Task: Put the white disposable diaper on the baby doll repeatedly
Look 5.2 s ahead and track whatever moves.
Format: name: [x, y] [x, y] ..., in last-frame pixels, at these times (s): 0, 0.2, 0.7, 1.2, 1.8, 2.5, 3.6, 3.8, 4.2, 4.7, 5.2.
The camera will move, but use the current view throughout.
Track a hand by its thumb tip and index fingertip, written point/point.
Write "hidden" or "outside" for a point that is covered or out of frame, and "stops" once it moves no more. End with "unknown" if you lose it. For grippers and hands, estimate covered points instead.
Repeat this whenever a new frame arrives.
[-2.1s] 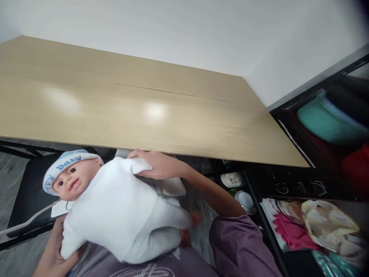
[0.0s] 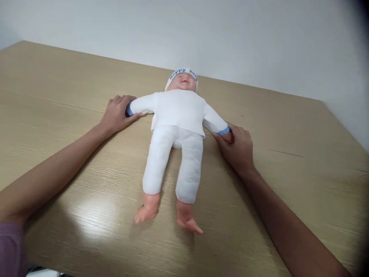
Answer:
baby doll in white outfit: [178, 127] [178, 128] [179, 125] [178, 122] [174, 119] [178, 128] stops
left hand: [144, 114]/[137, 102] [144, 114]/[138, 102] [141, 117]/[136, 99] [139, 112]/[132, 100] [123, 116]/[124, 108] unknown
right hand: [216, 134]/[220, 124] [216, 134]/[220, 124] [215, 137]/[221, 124] [213, 133]/[220, 125] [214, 133]/[217, 126] outside outside outside outside [136, 274]/[144, 237] [135, 276]/[143, 237]

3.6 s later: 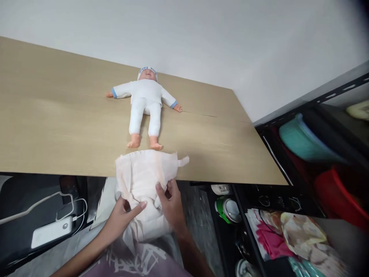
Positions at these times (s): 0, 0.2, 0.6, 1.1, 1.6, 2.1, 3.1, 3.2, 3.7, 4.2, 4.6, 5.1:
baby doll in white outfit: [146, 99] [146, 99] [146, 99] [146, 99] [146, 99] [148, 97] [148, 88] [148, 86] [147, 84] [146, 84] [143, 92] [143, 97]
white disposable diaper: [148, 194] [145, 189] [143, 183] [136, 174] [138, 172] [146, 177] [144, 130] [144, 132] [141, 126] [142, 122] stops
right hand: [157, 183]/[158, 180] [160, 176]/[163, 183] [165, 170]/[167, 165] [132, 173]/[134, 153] [132, 173]/[134, 153] [133, 158]/[136, 141] [136, 110]/[140, 105] [137, 111]/[141, 107] [137, 105]/[139, 101] [145, 113]/[144, 112] [159, 120]/[152, 109] [163, 131]/[155, 129]

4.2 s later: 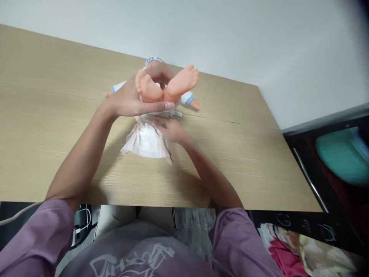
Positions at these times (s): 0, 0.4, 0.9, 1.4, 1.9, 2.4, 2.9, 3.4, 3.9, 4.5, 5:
baby doll in white outfit: [159, 94] [153, 102] [152, 104] [150, 112] stops
white disposable diaper: [149, 135] [148, 144] [148, 144] [151, 142] [157, 115] [155, 114] [155, 122] [156, 125] [154, 124] [152, 123] [147, 124]
left hand: [176, 110]/[174, 90] [151, 142]/[161, 126] [120, 142]/[139, 139] [138, 157]/[143, 141] [142, 98]/[137, 104] [147, 92]/[143, 102] [148, 94]/[149, 92] [170, 126]/[169, 111] [167, 126]/[169, 111] [140, 104]/[135, 106] [127, 113]/[120, 115]
right hand: [152, 121]/[152, 118] [171, 134]/[163, 119] [174, 143]/[164, 140] [160, 157]/[161, 141] [172, 105]/[171, 111] unknown

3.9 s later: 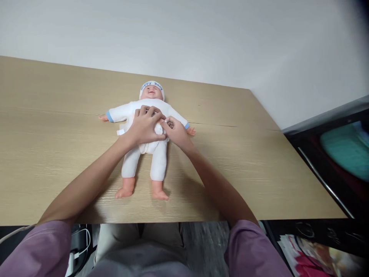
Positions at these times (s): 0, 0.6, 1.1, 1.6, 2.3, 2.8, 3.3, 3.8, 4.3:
white disposable diaper: [150, 135] [148, 135] [144, 135] [142, 138] stops
left hand: [164, 136]/[165, 121] [136, 117]/[133, 119] [125, 126]/[118, 128] unknown
right hand: [159, 120]/[165, 126] [162, 140]/[159, 122] [153, 130]/[148, 116] [131, 126]/[131, 122] [132, 126]/[133, 124] [134, 127]/[132, 111] [136, 119]/[133, 109] [140, 118]/[135, 109] [152, 138]/[144, 137]

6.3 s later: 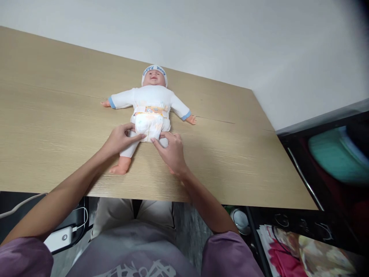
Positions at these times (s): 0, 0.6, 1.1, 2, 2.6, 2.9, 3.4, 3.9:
baby doll in white outfit: [152, 109] [152, 109] [152, 109] [160, 128] [149, 268] [144, 253] [142, 224] [143, 230]
white disposable diaper: [150, 125] [150, 124] [151, 124] [165, 144] outside [158, 267] [156, 233] [157, 242]
left hand: [147, 135]/[140, 134] [143, 128]/[142, 129] [140, 131]/[140, 130] [136, 129]/[121, 119] outside/[103, 266] [115, 273]/[106, 259] [121, 245]/[107, 236] [148, 245]/[153, 231]
right hand: [153, 138]/[156, 140] [155, 135]/[159, 137] [162, 140]/[162, 134] [178, 114]/[176, 110] [166, 223]/[154, 210] [155, 209]/[148, 200] [151, 194]/[148, 187] [160, 211]/[157, 213]

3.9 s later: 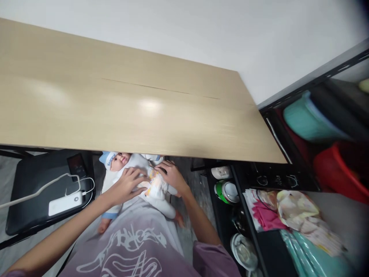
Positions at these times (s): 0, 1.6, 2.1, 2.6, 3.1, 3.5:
baby doll in white outfit: [141, 178] [136, 177] [128, 177] [125, 182] stops
white disposable diaper: [153, 186] [161, 187] [160, 179] [158, 172] [157, 165] [160, 166]
left hand: [146, 188]/[150, 181] [165, 185]/[165, 175] [153, 184]/[158, 173] [146, 195]/[156, 181] stops
right hand: [156, 169]/[154, 171] [168, 196]/[169, 189] unknown

